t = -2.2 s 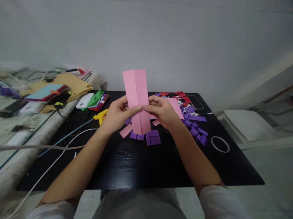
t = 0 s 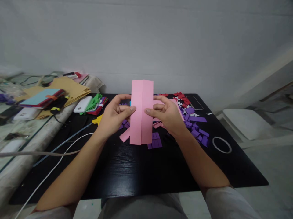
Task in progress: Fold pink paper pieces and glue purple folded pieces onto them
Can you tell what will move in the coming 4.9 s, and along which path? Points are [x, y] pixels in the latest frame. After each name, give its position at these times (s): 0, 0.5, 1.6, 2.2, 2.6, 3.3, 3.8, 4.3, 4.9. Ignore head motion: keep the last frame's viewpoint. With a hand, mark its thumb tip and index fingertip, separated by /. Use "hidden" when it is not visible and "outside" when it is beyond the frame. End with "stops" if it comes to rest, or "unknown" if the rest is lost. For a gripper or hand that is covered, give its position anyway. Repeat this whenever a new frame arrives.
creased pink paper strip: [142, 112] [142, 109] [139, 108] [140, 120] [133, 97] [140, 106] [140, 95] [140, 92] [144, 98]
left hand: [138, 107]/[132, 99] [139, 113]/[133, 97] [137, 109]/[134, 104] [137, 117]/[131, 115] [124, 98]/[119, 105] [139, 117]/[139, 110] [137, 109]/[138, 114] [135, 106]/[138, 111] [135, 107]/[137, 114]
right hand: [144, 110]/[149, 99] [146, 111]/[151, 99] [145, 111]/[148, 103] [140, 118]/[148, 117] [146, 108]/[151, 94] [145, 112]/[144, 105] [144, 109]/[144, 109] [144, 107]/[146, 110] [167, 92]/[163, 88]

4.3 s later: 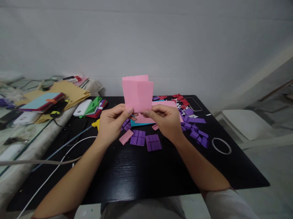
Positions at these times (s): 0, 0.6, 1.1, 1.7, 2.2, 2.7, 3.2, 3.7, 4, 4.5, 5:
creased pink paper strip: [138, 96] [142, 101] [141, 118] [140, 122] [141, 124] [143, 125] [142, 128] [142, 127] [142, 127] [134, 119] [127, 113]
left hand: [133, 109]/[136, 114] [133, 110]/[135, 117] [136, 114]/[130, 99] [135, 113]/[135, 107] [134, 114]/[136, 110] [136, 116]/[141, 110] [139, 114]/[138, 112] [136, 116]/[139, 110] [137, 116]/[140, 110] [126, 107]/[127, 101] [115, 100]/[113, 94]
right hand: [142, 110]/[145, 113] [164, 95]/[161, 91] [143, 114]/[147, 110] [143, 111]/[144, 111] [143, 112]/[143, 111] [144, 111]/[145, 107] [140, 115]/[139, 112] [141, 114]/[140, 110] [142, 114]/[141, 109] [139, 117]/[143, 107] [141, 114]/[145, 115]

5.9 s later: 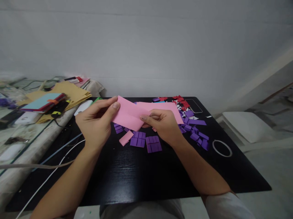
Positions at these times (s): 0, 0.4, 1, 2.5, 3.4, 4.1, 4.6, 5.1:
creased pink paper strip: [130, 114] [142, 118] [139, 122] [137, 129] [134, 115] [135, 117] [136, 116] [140, 124]
left hand: [117, 102]/[115, 98] [133, 119]/[131, 105] [134, 115]/[131, 120] [141, 118]/[137, 119] [123, 106]/[122, 107] [120, 107]/[120, 107] [121, 104]/[122, 106] [132, 112]/[131, 115]
right hand: [138, 118]/[147, 124] [148, 108]/[150, 112] [144, 113]/[147, 113] [140, 117]/[144, 119] [144, 114]/[146, 111] [149, 112]/[148, 111] [149, 110]/[149, 111] [144, 117]/[145, 111]

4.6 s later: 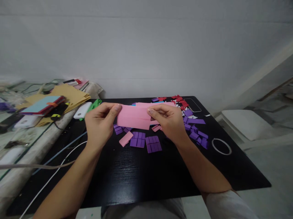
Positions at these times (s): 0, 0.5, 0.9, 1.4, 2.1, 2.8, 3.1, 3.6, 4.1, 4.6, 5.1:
creased pink paper strip: [134, 117] [139, 124] [144, 130] [141, 130] [138, 134] [138, 135] [137, 134] [138, 137] [142, 133] [136, 135] [130, 127]
left hand: [120, 105]/[121, 107] [131, 113]/[130, 115] [139, 120]/[139, 123] [135, 119]/[135, 121] [137, 123]/[138, 125] [138, 123]/[137, 126] [136, 122]/[136, 125] [137, 125]/[136, 128] [131, 118]/[130, 118] [138, 123]/[138, 126] [127, 114]/[127, 116]
right hand: [147, 110]/[147, 111] [142, 118]/[144, 111] [142, 116]/[143, 118] [143, 115]/[145, 116] [139, 123]/[140, 124] [139, 125]/[140, 125] [141, 124]/[142, 124] [141, 127]/[141, 127] [144, 123]/[145, 124] [141, 125]/[143, 125] [148, 117]/[148, 114]

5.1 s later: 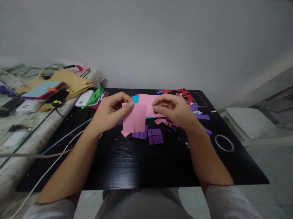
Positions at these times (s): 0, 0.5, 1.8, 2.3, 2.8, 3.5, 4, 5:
creased pink paper strip: [134, 118] [138, 121] [144, 136] [143, 135] [145, 135] [152, 138] [156, 144] [152, 152]
purple folded paper piece: hidden hidden [125, 117] [125, 117] [125, 117] [124, 117] [121, 116] [146, 137]
left hand: [132, 103]/[131, 106] [139, 104]/[137, 108] [141, 131]/[138, 131] [138, 132]/[138, 131] [139, 133]/[140, 132] [125, 122]/[121, 116] [118, 118]/[115, 113] [146, 142]/[145, 139]
right hand: [154, 108]/[154, 105] [149, 115]/[142, 105] [154, 131]/[154, 130] [154, 133]/[154, 131] [155, 133]/[153, 132] [153, 133]/[153, 129] [153, 135]/[153, 134] [150, 137]/[150, 134]

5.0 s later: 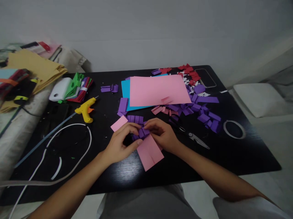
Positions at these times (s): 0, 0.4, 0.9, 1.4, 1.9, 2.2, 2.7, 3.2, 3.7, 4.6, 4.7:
creased pink paper strip: [149, 151] [141, 152] [140, 149] [141, 147] [146, 139] [145, 141] [145, 150] [147, 148] [146, 147] [141, 151] [140, 151]
purple folded paper piece: [140, 133] [137, 134] [138, 133] [138, 131] [142, 124] [141, 127] [141, 133] [142, 134] [142, 135] [140, 138] [139, 137]
left hand: [140, 140]/[139, 136] [142, 138]/[143, 126] [132, 131]/[131, 127] [83, 103]/[77, 103] [114, 115]/[112, 110] [119, 123]/[125, 120] [136, 135]/[141, 133] [138, 137]/[142, 133] [133, 134]/[142, 135] [133, 140]/[137, 139] [134, 140]/[136, 139]
right hand: [146, 133]/[145, 129] [145, 135]/[141, 132] [148, 132]/[140, 133] [148, 132]/[141, 132] [149, 129]/[147, 124] [147, 131]/[146, 125] [146, 131]/[144, 130] [147, 131]/[145, 130] [147, 132]/[144, 131] [148, 137]/[139, 139] [146, 136]/[139, 138]

